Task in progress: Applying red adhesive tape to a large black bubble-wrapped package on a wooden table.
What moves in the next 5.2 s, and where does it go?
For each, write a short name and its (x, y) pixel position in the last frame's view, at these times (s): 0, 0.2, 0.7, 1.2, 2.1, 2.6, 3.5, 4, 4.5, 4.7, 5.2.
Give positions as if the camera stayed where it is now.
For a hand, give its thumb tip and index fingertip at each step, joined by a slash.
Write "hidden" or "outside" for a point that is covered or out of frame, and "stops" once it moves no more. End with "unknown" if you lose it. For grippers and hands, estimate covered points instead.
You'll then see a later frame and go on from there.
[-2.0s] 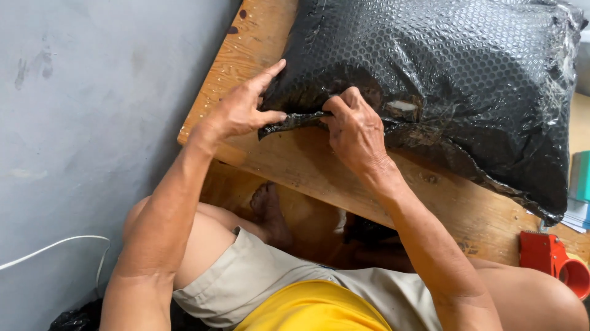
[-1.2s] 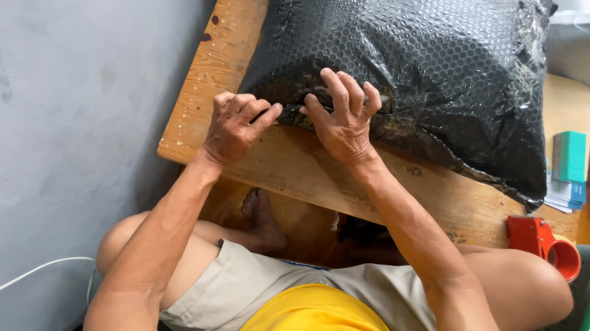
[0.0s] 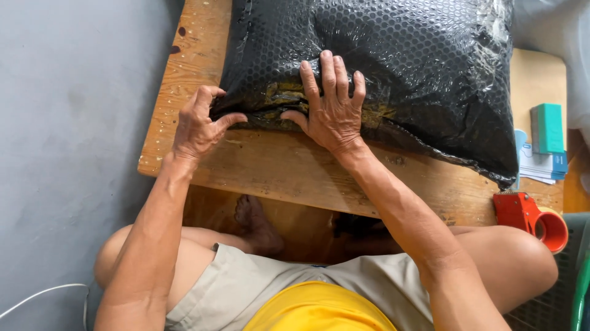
red tape dispenser: (529, 221) (529, 221) (529, 221) (507, 224) (363, 250) (351, 256) (365, 231) (382, 206) (407, 200) stops
strip of clear tape: hidden hidden hidden hidden hidden (345, 211) (386, 244) (385, 181) (406, 193) (438, 205) (462, 184)
left hand: (247, 119)/(221, 94) (247, 123)/(223, 101) (242, 111)/(226, 94) (219, 111)/(212, 93) (349, 217)/(338, 196) (340, 213)/(331, 195) (399, 280)/(403, 281) (346, 176)/(354, 160) (398, 191)/(389, 166) (434, 223)/(430, 184) (462, 153)/(457, 156)
right hand: (278, 111)/(305, 63) (287, 103)/(308, 64) (433, 127)/(469, 103) (483, 222)/(530, 226) (367, 263)/(365, 258) (353, 271)/(355, 269) (375, 259)/(373, 256) (360, 225)/(381, 199) (419, 198)/(420, 194) (448, 219)/(451, 217) (501, 210)/(502, 213)

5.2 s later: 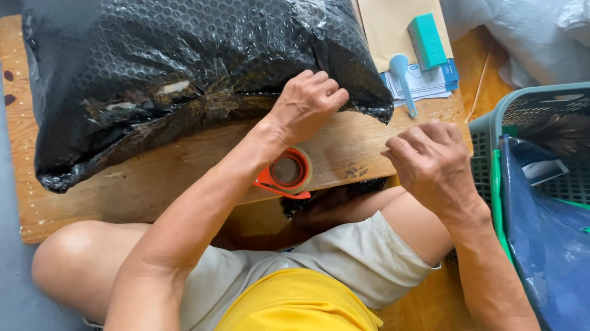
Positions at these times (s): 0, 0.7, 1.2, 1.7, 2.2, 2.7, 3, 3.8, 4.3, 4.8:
strip of clear tape: (353, 124) (387, 87) (394, 83) (404, 77) (401, 75) (428, 69) (407, 67) (410, 72) (406, 97) (371, 101)
left hand: (342, 90)/(338, 95) (368, 110)/(372, 106) (369, 107)/(369, 108) (369, 111)/(368, 90) (367, 112)/(371, 109) (360, 99)/(372, 87) (366, 95)/(379, 79) (354, 93)/(352, 89) (352, 92)/(345, 90) (351, 90)/(346, 87)
right hand: (386, 139)/(389, 142) (386, 104)/(420, 80) (375, 114)/(404, 94) (373, 102)/(416, 82) (370, 103)/(419, 75) (380, 103)/(444, 77) (358, 106)/(423, 70) (371, 101)/(425, 73) (402, 105)/(414, 102) (391, 125)/(395, 100)

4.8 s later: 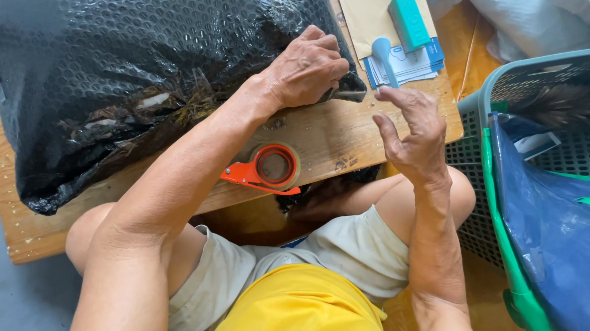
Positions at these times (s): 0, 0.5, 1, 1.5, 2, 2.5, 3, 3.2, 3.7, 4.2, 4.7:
strip of clear tape: (355, 94) (344, 96) (342, 86) (347, 80) (345, 79) (346, 74) (350, 71) (349, 73) (349, 77) stops
left hand: (336, 82)/(330, 79) (337, 84)/(332, 79) (341, 83)/(334, 79) (339, 80)/(350, 47) (339, 87)/(344, 70) (329, 81)/(346, 54) (341, 77)/(340, 74) (345, 73)/(344, 71) (340, 74)/(340, 66) (343, 72)/(342, 68) (336, 71)/(337, 68)
right hand: (378, 118)/(379, 92) (335, 105)/(349, 104) (329, 81)/(348, 79) (342, 83)/(365, 53) (341, 87)/(347, 78) (351, 80)/(355, 88) (364, 64)/(357, 65) (359, 70)/(358, 73) (347, 80)/(349, 68) (347, 82)/(349, 66) (346, 84)/(347, 77)

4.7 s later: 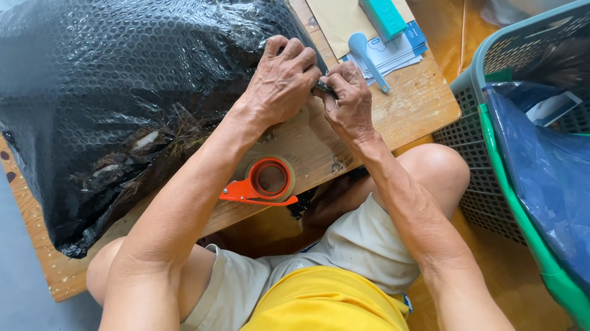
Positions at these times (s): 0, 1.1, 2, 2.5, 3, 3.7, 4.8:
red tape dispenser: (263, 182) (263, 182) (263, 182) (263, 182) (259, 182) (278, 234) (267, 210)
strip of clear tape: hidden hidden hidden hidden hidden (252, 205) (317, 291)
left hand: (310, 79)/(310, 76) (310, 83)/(309, 83) (301, 88)/(305, 58) (228, 102)/(226, 100) (173, 172)/(180, 158) (244, 202)/(238, 182) outside
right hand: (321, 89)/(320, 83) (315, 91)/(319, 77) (314, 88)/(316, 74) (288, 133)/(305, 87) (255, 207)/(265, 191) (274, 247)/(278, 243) (265, 215)/(280, 222)

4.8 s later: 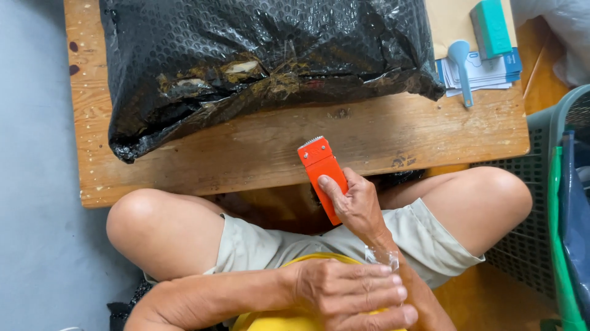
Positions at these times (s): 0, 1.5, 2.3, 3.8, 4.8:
red tape dispenser: (324, 178) (329, 156) stops
strip of clear tape: (382, 258) (349, 118) (339, 86) (329, 82) (334, 77)
left hand: (399, 315)/(408, 308) (338, 117)/(320, 66) (325, 95)/(310, 53) (318, 86)/(319, 31) (319, 70)/(321, 20)
right hand: (323, 181)/(334, 193) (363, 127)/(364, 120) (351, 90)/(359, 91) (340, 88)/(350, 85) (343, 76)/(356, 77)

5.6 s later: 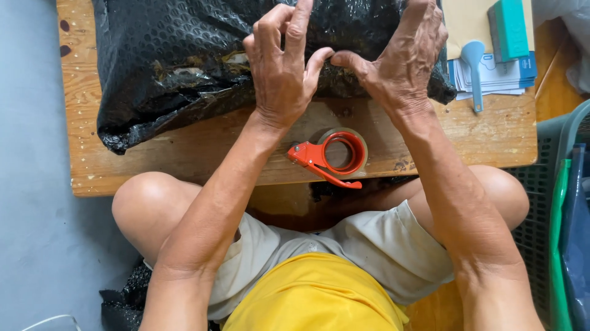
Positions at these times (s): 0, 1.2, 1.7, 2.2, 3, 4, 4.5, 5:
red tape dispenser: (330, 156) (330, 156) (330, 156) (324, 151) (326, 198) (328, 189) (337, 203) (327, 145)
strip of clear tape: hidden hidden hidden hidden (306, 160) (316, 145) (311, 140) (335, 142)
left hand: (328, 46)/outside (315, 66)/outside (329, 81)/outside (292, 92)/(279, 52) (298, 147)/(295, 137) (320, 145)/(312, 105) (299, 110)/(291, 79) (349, 185)/(371, 164)
right hand: (322, 58)/outside (364, 66)/outside (336, 76)/outside (307, 182)/(329, 151) (330, 204)/(328, 211) (318, 210)/(333, 204) (332, 221)/(342, 218) (337, 170)/(347, 171)

